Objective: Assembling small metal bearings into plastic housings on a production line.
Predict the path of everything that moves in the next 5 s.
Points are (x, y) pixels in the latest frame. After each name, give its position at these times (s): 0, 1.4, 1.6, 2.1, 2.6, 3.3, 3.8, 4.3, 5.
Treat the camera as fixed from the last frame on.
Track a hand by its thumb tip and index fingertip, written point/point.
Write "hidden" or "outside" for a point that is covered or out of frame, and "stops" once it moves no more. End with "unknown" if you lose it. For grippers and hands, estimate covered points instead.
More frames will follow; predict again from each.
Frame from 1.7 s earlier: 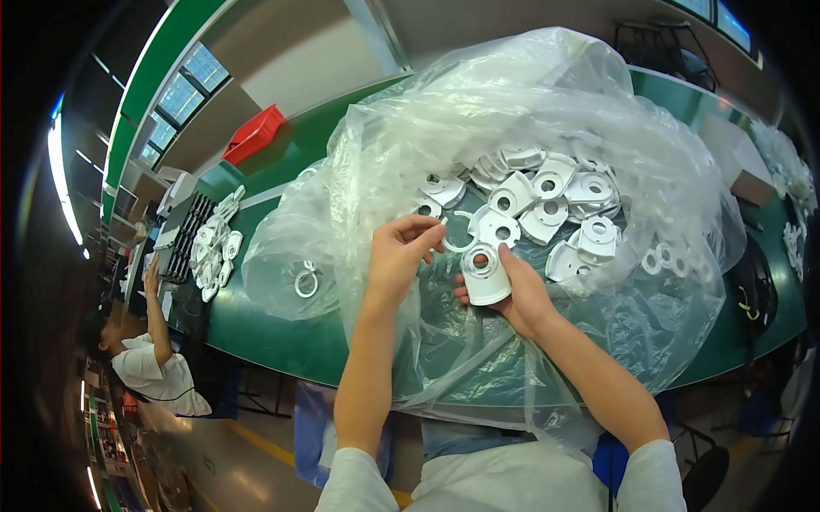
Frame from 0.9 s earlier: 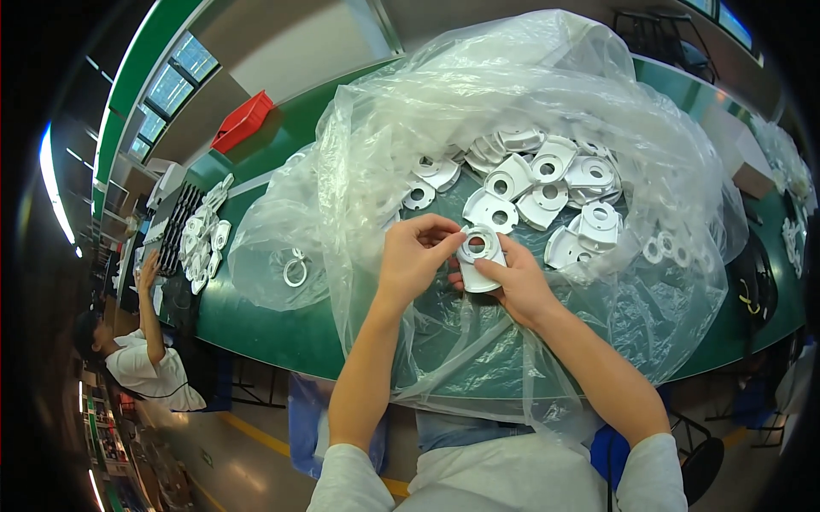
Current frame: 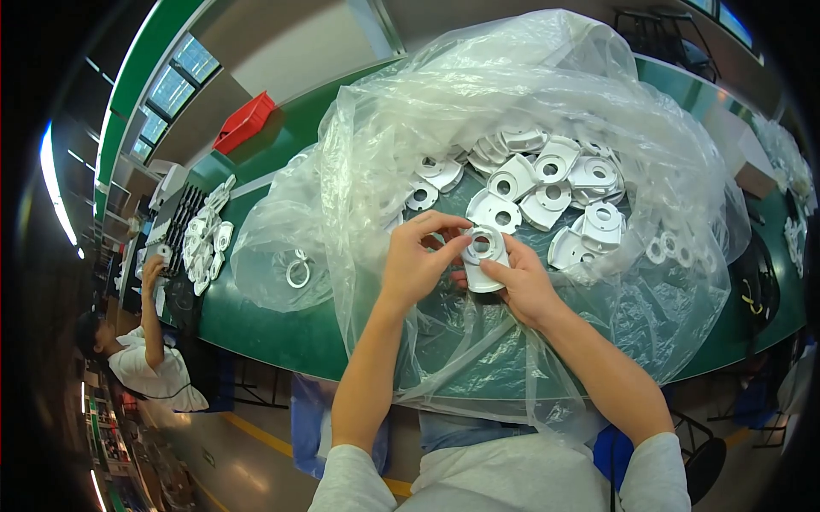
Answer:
white plastic housing: (484, 260) (488, 263) (488, 261) (488, 264) (482, 269) (484, 280) (489, 254) (490, 254) (495, 257)
thin white plastic ring: (482, 243) (483, 246) (483, 245) (483, 241) (478, 252) (481, 270) (485, 240) stops
left hand: (466, 239)/(467, 226) (466, 240)/(467, 239) (466, 242)/(467, 240) (471, 246)/(474, 228) (468, 255)/(474, 240) (475, 254)/(474, 247) (489, 257)/(490, 224) (490, 263)/(490, 225) (477, 244)/(485, 225)
right hand: (481, 263)/(470, 238) (482, 257)/(474, 243) (480, 258)/(475, 243) (492, 245)/(474, 246) (481, 254)/(469, 255) (487, 248)/(479, 275) (493, 253)/(476, 234) (493, 262)/(478, 235) (507, 250)/(480, 234)

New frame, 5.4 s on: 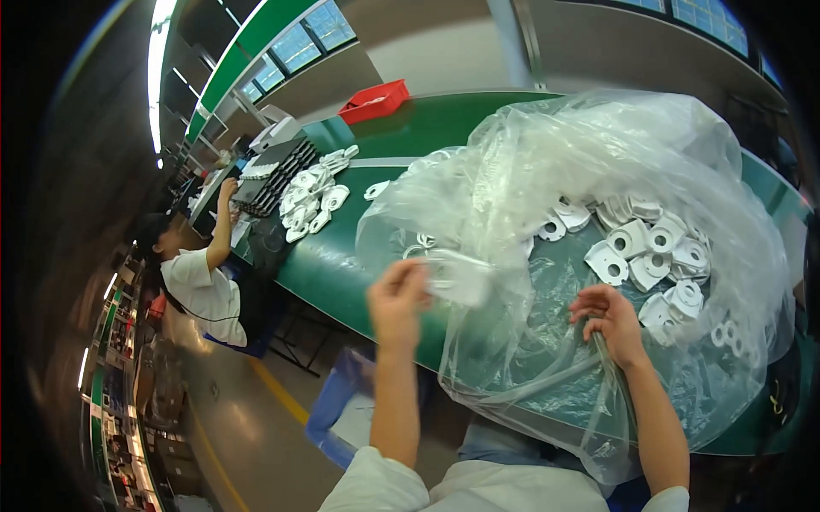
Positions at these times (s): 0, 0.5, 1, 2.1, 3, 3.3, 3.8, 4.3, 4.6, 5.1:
white plastic housing: (456, 276) (351, 264) stops
white plastic housing: (650, 269) (650, 269) (650, 269) (650, 269) (650, 269) (650, 269) (650, 269) (639, 268) (632, 268) (630, 293)
small round bearing: hidden hidden hidden hidden hidden hidden hidden hidden (764, 341) (633, 279)
left hand: (422, 270)/(425, 266) (395, 278)/(389, 252) outside outside (605, 482)/(626, 464) (611, 372)/(620, 349) (644, 308)/(645, 294) (648, 282)/(653, 256) (625, 267)/(624, 262) (625, 295)/(627, 270)
right hand: (612, 286)/(583, 293) (597, 295)/(577, 306) (582, 296)/(564, 307) (565, 298)/(554, 313) (597, 310)/(593, 303) (672, 364)/(674, 354) (662, 352)/(666, 328) (758, 345)/(761, 342) (769, 339)/(772, 339) (644, 276)/(650, 266)

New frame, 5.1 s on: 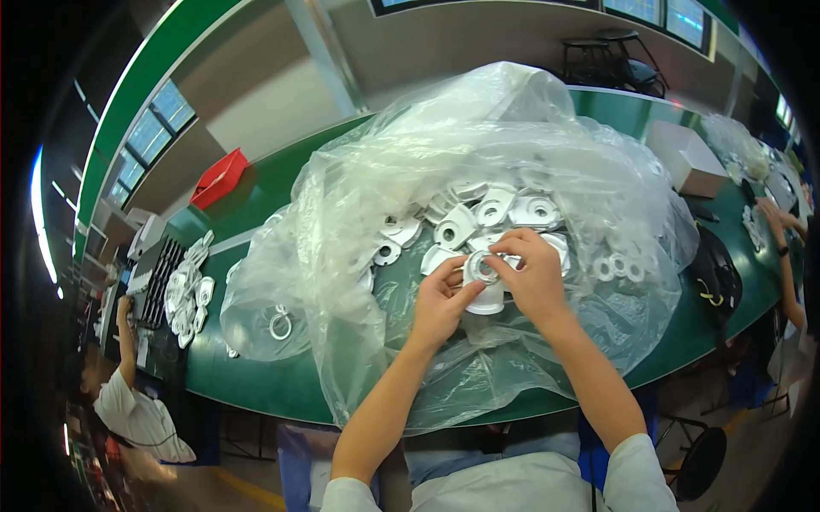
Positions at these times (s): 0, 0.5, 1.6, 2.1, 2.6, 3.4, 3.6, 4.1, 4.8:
white plastic housing: (483, 282) (484, 275) (472, 290) (471, 289) (471, 291) (470, 290) (471, 290) (472, 291) (472, 297)
small round bearing: (483, 266) (485, 263) (468, 278) (466, 276) (465, 278) (465, 278) (465, 278) (467, 279) (467, 286)
thin white plastic ring: hidden hidden (437, 281) (460, 275) (463, 276) (464, 276) stops
left hand: (481, 284)/(477, 259) (469, 279)/(464, 257) (421, 267)/(424, 265) (441, 265)/(442, 262) (447, 269)/(446, 263) (452, 273)/(450, 266) (451, 273)/(449, 265) (450, 276)/(454, 273) (454, 281)/(456, 266)
right hand: (494, 259)/(496, 246) (491, 263)/(479, 262) (485, 265)/(459, 276) (482, 271)/(461, 275) (479, 276)/(460, 277) (471, 285)/(457, 278) (472, 292)/(459, 276) (470, 295)/(461, 275) (479, 272)/(465, 289)

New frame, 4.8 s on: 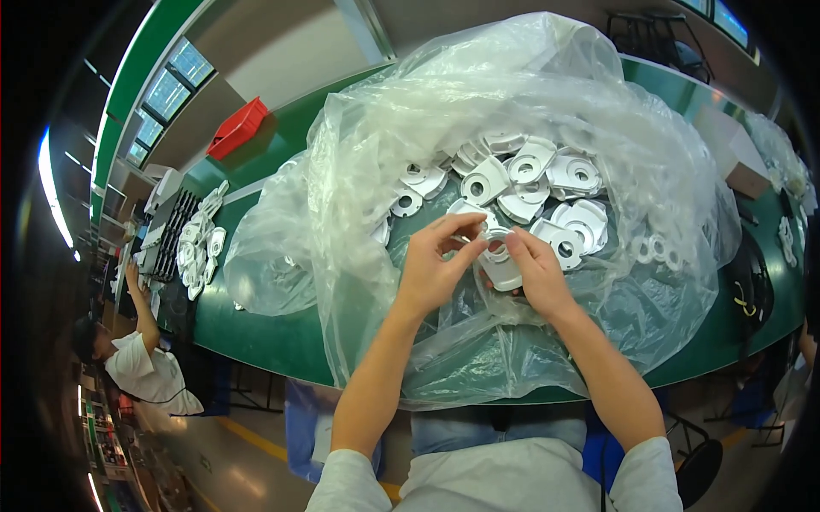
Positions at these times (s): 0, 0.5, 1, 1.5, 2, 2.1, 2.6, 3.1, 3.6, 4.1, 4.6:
white plastic housing: (500, 261) (497, 275) (500, 257) (269, 332) (214, 244) (214, 244) (214, 244) hidden hidden hidden hidden
white plastic housing: (469, 212) (469, 212) (469, 212) (469, 212) (469, 212) (469, 212) (469, 212) (469, 212) (469, 212) (470, 222) (433, 225)
white plastic housing: hidden hidden hidden (250, 221) (250, 221) (250, 221) (252, 220) (215, 224) hidden hidden hidden
small round bearing: (496, 248) (494, 263) (495, 244) (249, 337) hidden hidden hidden hidden hidden hidden hidden
thin white plastic ring: (495, 243) (494, 259) (495, 242) (249, 337) hidden hidden hidden hidden hidden hidden hidden
left hand: (482, 241)/(485, 224) (487, 248)/(486, 241) (482, 252)/(490, 226) (238, 335)/(240, 327) (266, 289)/(253, 268) (272, 274)/(263, 252) (276, 217)/(270, 198) (233, 220)/(225, 212) (242, 198)/(237, 182) (479, 246)/(486, 217) (446, 241)/(448, 220)
right hand: (511, 234)/(492, 250) (501, 245)/(495, 269) (501, 253)/(488, 242) (517, 237)/(499, 254) (530, 239)/(520, 250) (535, 240)/(527, 250) (570, 245)/(563, 244) (565, 250)/(562, 252) (507, 271)/(502, 273) (719, 256)/(713, 249) (691, 227)/(693, 222)

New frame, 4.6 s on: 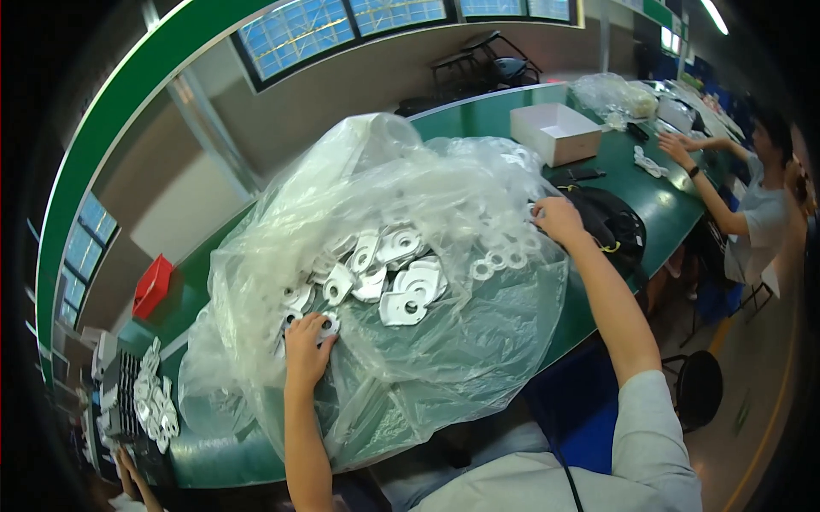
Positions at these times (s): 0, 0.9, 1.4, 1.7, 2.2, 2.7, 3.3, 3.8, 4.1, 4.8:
white plastic housing: (320, 328) (346, 320) (354, 321) (356, 332) (358, 332) (352, 329) (352, 324) (354, 326) (353, 328) (352, 333)
small round bearing: (536, 210) (339, 311) (349, 310) (350, 323) (352, 323) (348, 319) (347, 315) (347, 317) (346, 320) (344, 325)
thin white plastic ring: hidden hidden hidden hidden (213, 408) (266, 345) (344, 314) (347, 316) (345, 318) (344, 323)
left hand: (334, 336)/(328, 320) (328, 314)/(336, 309) (337, 314)/(338, 308) (232, 382)/(229, 379) (210, 395)/(208, 393) (255, 350)/(257, 346) (331, 322)/(330, 318) (329, 324)/(326, 317) (332, 326)/(332, 317) (331, 328)/(336, 324)
right hand: (538, 221)/(540, 216) (352, 325)/(346, 316) (357, 310)/(349, 305) (355, 320)/(352, 326) (354, 322)/(349, 327) (351, 318)/(345, 323) (354, 313)/(345, 318) (355, 326)/(343, 319) (353, 331)/(342, 321) (349, 339)/(339, 327)

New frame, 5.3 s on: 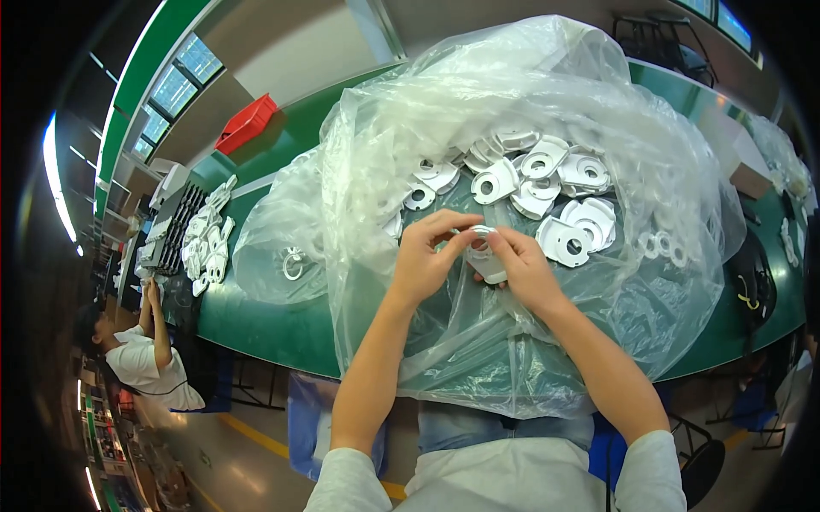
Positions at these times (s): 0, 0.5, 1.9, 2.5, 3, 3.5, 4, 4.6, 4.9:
white plastic housing: (486, 253) (487, 265) (215, 263) hidden hidden hidden hidden hidden hidden
white plastic housing: (564, 242) (564, 242) (564, 242) (559, 247) (517, 220) (532, 233) (533, 233) (528, 230) (525, 238)
small round bearing: hidden hidden hidden hidden (704, 236) (540, 211) (542, 203) (532, 215) (527, 213)
left hand: (472, 233)/(478, 222) (478, 239)/(476, 233) (223, 265)/(207, 259) (544, 271)/(552, 235) (506, 224)/(505, 208) (527, 238)/(519, 207) (530, 239)/(522, 209) (522, 230)/(515, 202) (519, 226)/(518, 211)
right hand: (491, 232)/(476, 247) (494, 230)/(482, 257) (489, 251)/(484, 260) (713, 241)/(704, 233) (709, 238)/(714, 237) (553, 198)/(552, 196) (551, 204)/(553, 198) (536, 230)/(537, 219) (539, 219)/(544, 208)

